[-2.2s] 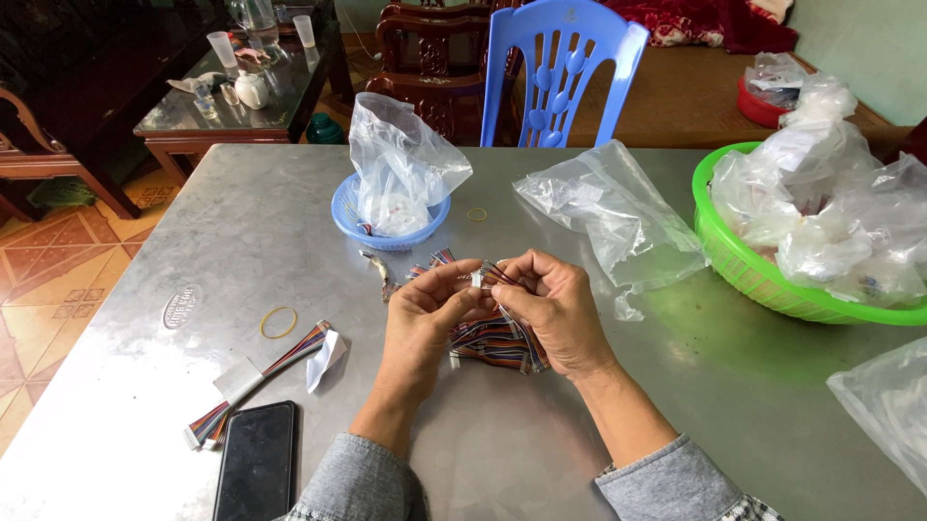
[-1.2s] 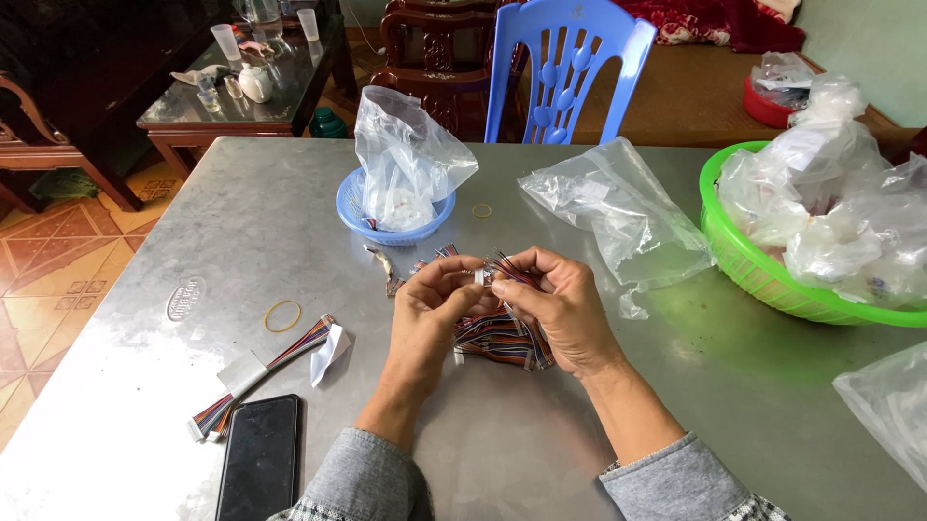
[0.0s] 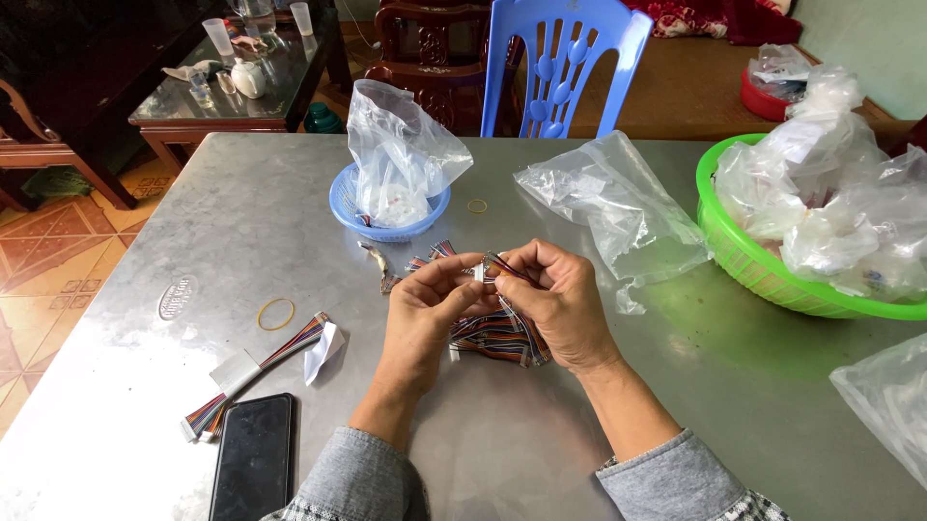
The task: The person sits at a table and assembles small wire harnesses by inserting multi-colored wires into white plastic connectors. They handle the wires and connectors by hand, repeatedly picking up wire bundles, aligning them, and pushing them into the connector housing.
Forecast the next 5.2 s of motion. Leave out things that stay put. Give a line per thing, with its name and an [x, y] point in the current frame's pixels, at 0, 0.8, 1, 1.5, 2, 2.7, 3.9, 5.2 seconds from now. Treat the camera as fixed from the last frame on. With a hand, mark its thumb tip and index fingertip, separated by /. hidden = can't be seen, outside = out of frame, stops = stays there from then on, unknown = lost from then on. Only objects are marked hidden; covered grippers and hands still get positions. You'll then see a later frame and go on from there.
left hand: [481, 287]/[481, 259] [479, 286]/[479, 258] [480, 285]/[480, 257] [478, 285]/[477, 257] [474, 285]/[477, 259] [464, 278]/[467, 255] [464, 270]/[471, 247] [467, 262]/[468, 252]
right hand: [493, 282]/[501, 278] [489, 284]/[499, 282] [491, 283]/[501, 282] [492, 276]/[498, 278] [485, 292]/[489, 280] [473, 274]/[478, 274] [491, 272]/[497, 272] [481, 270]/[482, 269]

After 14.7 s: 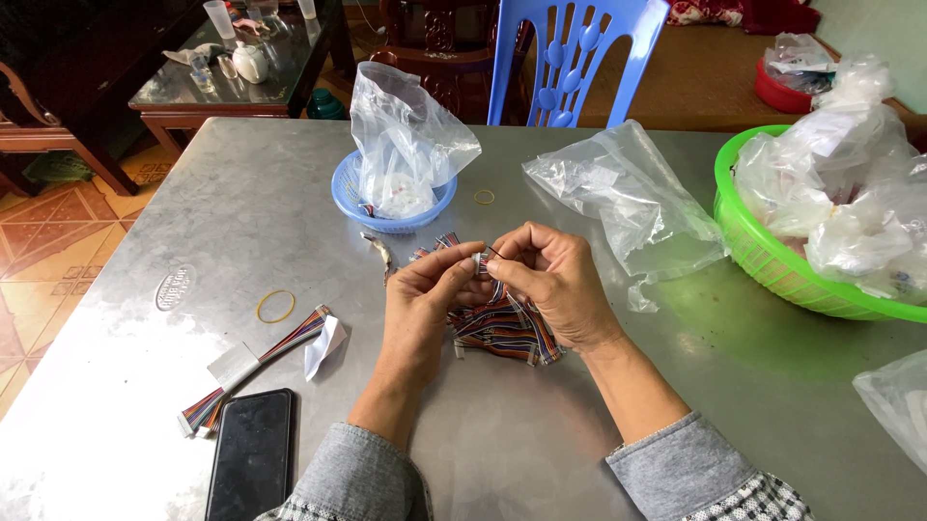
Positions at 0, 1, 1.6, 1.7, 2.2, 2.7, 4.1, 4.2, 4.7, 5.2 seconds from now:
multi-colored wire harness with white connector: [485, 268] [487, 266] [486, 267] [486, 267] [485, 268] [484, 262] [468, 269] [468, 269] [469, 269] [442, 267]
small blue basket holding a bag of connectors: [394, 197] [394, 197] [394, 197] [394, 197] [394, 197] [394, 197] [394, 197] [383, 192] [446, 161] [437, 161]
nearly empty clear plastic bag: [626, 198] [626, 198] [626, 198] [626, 198] [626, 198] [626, 198] [626, 198] [626, 198] [626, 198] [626, 177]
left hand: [470, 262]/[479, 243] [471, 260]/[479, 244] [469, 261]/[478, 242] [469, 260]/[478, 242] [471, 261]/[479, 245] [478, 263]/[480, 244] [475, 274]/[485, 260] [474, 272]/[482, 259] [476, 275]/[484, 260] [451, 263]/[462, 249]
right hand: [486, 267]/[500, 265] [490, 262]/[500, 264] [496, 265]/[505, 268] [496, 265]/[505, 267] [495, 269]/[502, 269] [488, 267]/[495, 271] [428, 231]/[418, 188] [420, 231]/[419, 191] [464, 200]/[473, 172] [602, 236]/[616, 225]

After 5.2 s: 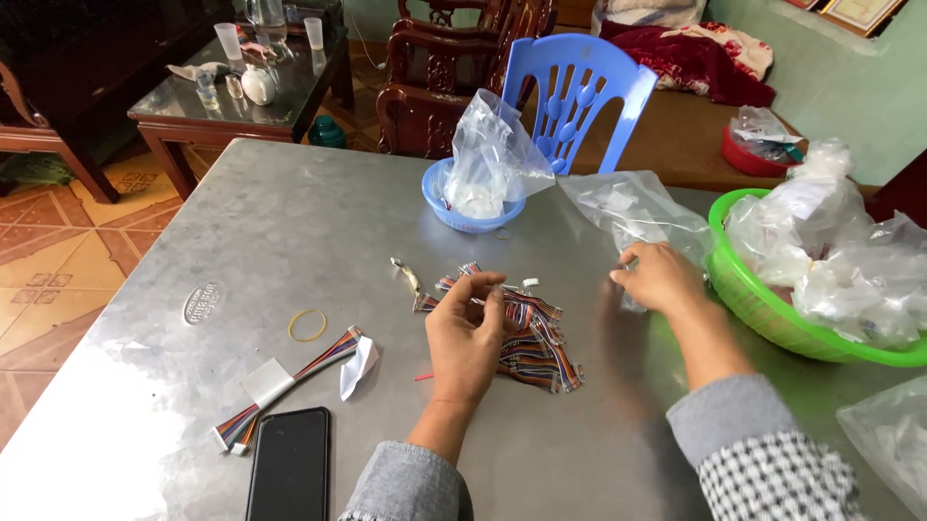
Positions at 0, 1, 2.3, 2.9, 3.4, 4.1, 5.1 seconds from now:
multi-colored wire harness with white connector: [490, 297] [513, 292] [513, 290] [634, 289] [734, 313] stops
nearly empty clear plastic bag: [637, 224] [627, 223] [618, 214] stops
multi-colored wire bundle: hidden hidden hidden hidden hidden [525, 304] [538, 287]
small white plastic connector: [530, 282] [530, 282] [530, 282] [530, 282] [530, 282] [530, 282] [513, 290]
left hand: [495, 294]/[506, 281] [498, 293]/[504, 282] [500, 294]/[510, 280] [475, 284]/[477, 252] [453, 313]/[476, 301] [508, 327]/[506, 307] [524, 300]/[522, 289]
right hand: [613, 275]/[624, 266] [642, 244]/[681, 213] [554, 273]/[550, 269] [597, 292]/[597, 290] [564, 306]/[563, 303] [543, 313]/[545, 320] [527, 297]/[515, 298]

